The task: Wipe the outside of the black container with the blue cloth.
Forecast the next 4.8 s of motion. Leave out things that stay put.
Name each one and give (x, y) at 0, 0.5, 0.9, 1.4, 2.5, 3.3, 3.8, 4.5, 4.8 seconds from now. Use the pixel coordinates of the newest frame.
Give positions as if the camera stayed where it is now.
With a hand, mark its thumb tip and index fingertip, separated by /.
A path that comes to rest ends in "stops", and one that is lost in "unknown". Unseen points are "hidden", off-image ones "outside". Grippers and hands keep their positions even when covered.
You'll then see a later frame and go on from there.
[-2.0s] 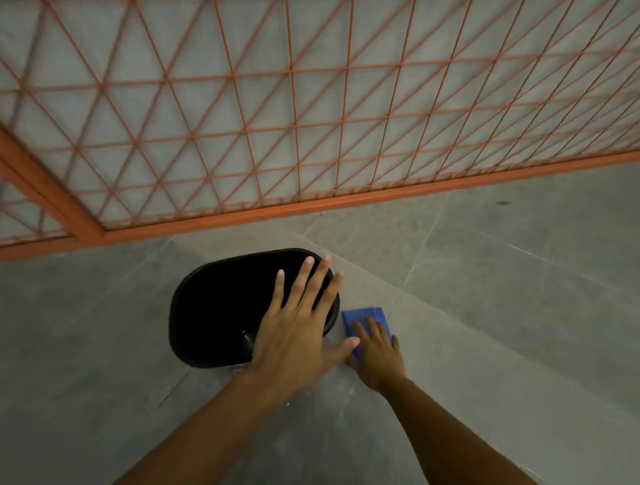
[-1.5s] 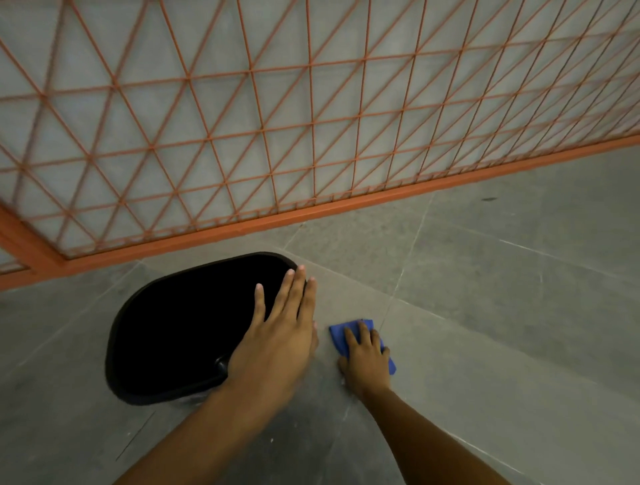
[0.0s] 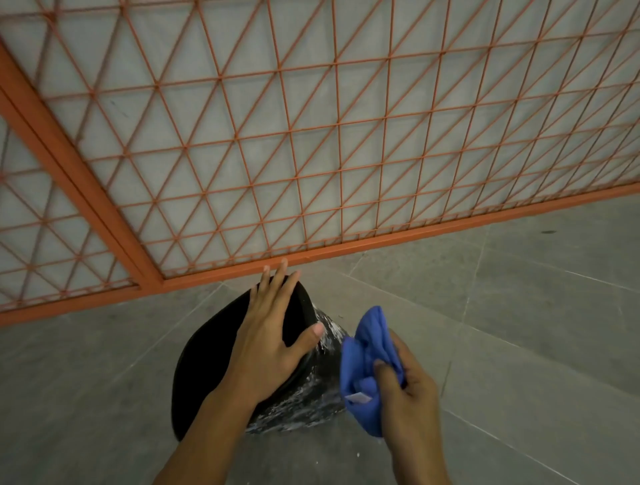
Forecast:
blue cloth: (369, 368) (303, 357) (298, 361) (295, 353) (284, 369) (278, 370) (286, 367) stops
left hand: (322, 320)/(297, 263) (292, 312)/(274, 265) (289, 309)/(272, 262) (280, 313)/(264, 264) (279, 320)/(265, 271) (269, 322)/(260, 268) (276, 321)/(266, 270) (282, 322)/(274, 272) (280, 324)/(270, 274)
right hand: (376, 354)/(376, 323) (296, 357)/(303, 315) (294, 356)/(297, 315) (293, 343)/(292, 313) (287, 346)/(282, 321) (277, 357)/(281, 326) (280, 357)/(287, 321) (292, 343)/(280, 323) (292, 346)/(274, 334)

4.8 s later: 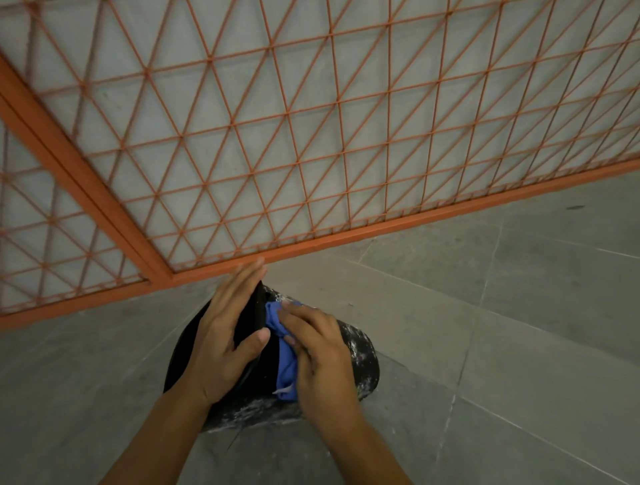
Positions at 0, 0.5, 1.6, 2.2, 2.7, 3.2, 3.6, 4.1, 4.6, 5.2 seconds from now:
blue cloth: (285, 352) (279, 360) (309, 389) (315, 380) (290, 371) (322, 391) (311, 386) (345, 361) (339, 381) (358, 377)
left hand: (275, 312)/(266, 260) (273, 316)/(263, 262) (277, 317)/(268, 264) (273, 317)/(263, 266) (276, 312)/(265, 261) (275, 311)/(263, 260) (271, 310)/(261, 261) (264, 310)/(257, 260) (263, 311)/(256, 265) (271, 317)/(247, 258)
right hand: (292, 335)/(272, 323) (281, 338)/(266, 319) (303, 375)/(298, 342) (326, 360)/(306, 343) (301, 356)/(293, 329) (326, 374)/(321, 345) (323, 369)/(316, 341) (358, 350)/(349, 336) (355, 356)/(352, 357) (364, 366)/(356, 345)

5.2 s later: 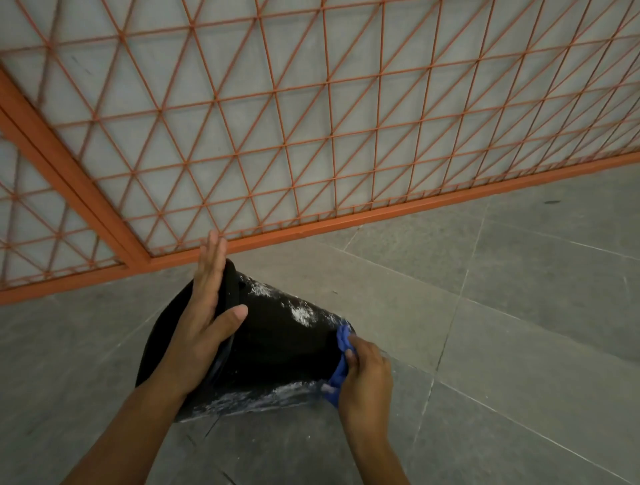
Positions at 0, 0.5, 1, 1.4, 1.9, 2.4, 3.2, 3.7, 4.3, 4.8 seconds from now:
blue cloth: (340, 362) (335, 361) (341, 364) (287, 378) (299, 367) (341, 359) (263, 344) (252, 363) (269, 361) (247, 346)
left hand: (252, 299)/(229, 238) (255, 299)/(236, 241) (242, 299)/(227, 244) (237, 300)/(224, 247) (220, 302)/(213, 249) (241, 296)/(237, 240) (242, 301)/(246, 244) (240, 301)/(233, 247) (242, 300)/(239, 246) (228, 305)/(227, 248)
right hand: (347, 351)/(339, 330) (349, 346)/(340, 330) (346, 343)/(336, 339) (288, 348)/(300, 353) (317, 339)/(309, 334) (351, 341)/(346, 339) (251, 332)/(256, 299) (253, 354)/(246, 318) (273, 337)/(263, 313) (249, 336)/(253, 302)

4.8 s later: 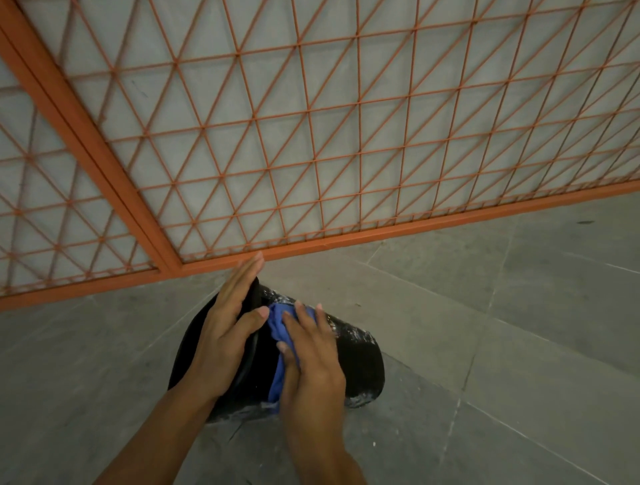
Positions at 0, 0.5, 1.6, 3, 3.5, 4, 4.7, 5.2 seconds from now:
black plastic bin: (268, 354) (270, 356) (274, 354) (281, 357) (285, 355) (283, 355) (285, 349) (278, 354)
blue cloth: (282, 350) (278, 356) (319, 366) (312, 360) (317, 359) (336, 356) (363, 363) (332, 356)
left hand: (267, 309)/(266, 255) (265, 311)/(266, 260) (271, 314)/(277, 263) (257, 313)/(264, 262) (260, 316)/(270, 263) (257, 312)/(259, 260) (266, 310)/(271, 257) (250, 315)/(258, 263)
right hand: (284, 340)/(289, 308) (290, 345)/(289, 312) (313, 358)/(306, 329) (316, 353)/(312, 327) (318, 356)/(322, 324) (342, 349)/(340, 323) (368, 341)/(363, 323) (341, 338)/(339, 328)

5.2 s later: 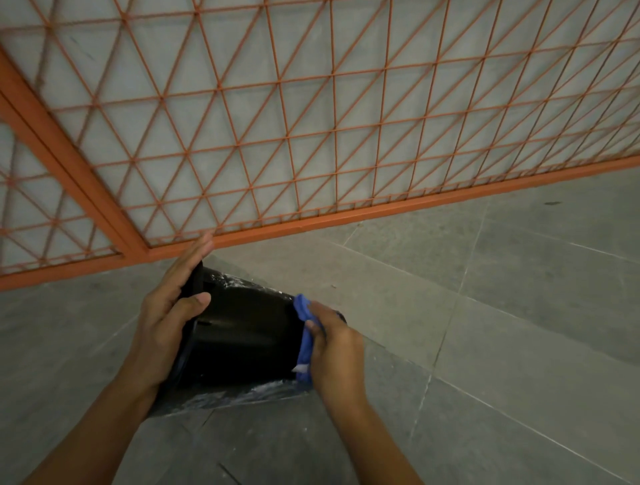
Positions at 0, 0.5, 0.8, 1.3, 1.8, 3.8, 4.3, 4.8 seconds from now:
black plastic bin: (244, 338) (243, 337) (239, 338) (236, 340) (239, 341) (235, 349) stops
blue cloth: (304, 338) (336, 344) (312, 336) (265, 345) (307, 354) hidden (244, 340) (238, 335)
left hand: (212, 299)/(221, 243) (220, 298)/(229, 239) (216, 296)/(224, 242) (220, 300)/(229, 245) (218, 298)/(227, 243) (229, 294)/(237, 244) (230, 300)/(241, 246) (221, 281)/(222, 241)
right hand: (313, 320)/(311, 311) (350, 321)/(347, 309) (311, 322)/(310, 306) (271, 333)/(272, 305) (309, 336)/(319, 321) unknown

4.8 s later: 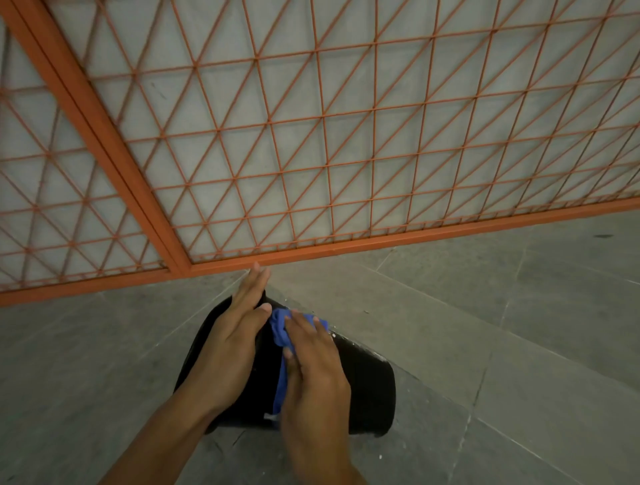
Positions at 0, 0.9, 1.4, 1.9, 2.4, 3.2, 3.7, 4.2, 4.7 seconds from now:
blue cloth: (283, 356) (298, 358) (306, 359) (317, 341) (321, 374) (345, 381) (352, 379) (348, 383) (352, 376)
left hand: (268, 302)/(272, 264) (283, 300)/(299, 268) (296, 295)/(289, 259) (292, 293)/(291, 253) (300, 305)/(300, 265) (269, 300)/(269, 265) (271, 295)/(275, 261) (269, 298)/(279, 264) (251, 301)/(259, 268)
right hand: (290, 346)/(288, 308) (303, 332)/(303, 317) (307, 347)/(303, 301) (323, 318)/(310, 297) (317, 354)/(322, 336) (338, 359)/(344, 346) (360, 358)/(353, 335) (355, 352)/(350, 360) (370, 351)/(372, 337)

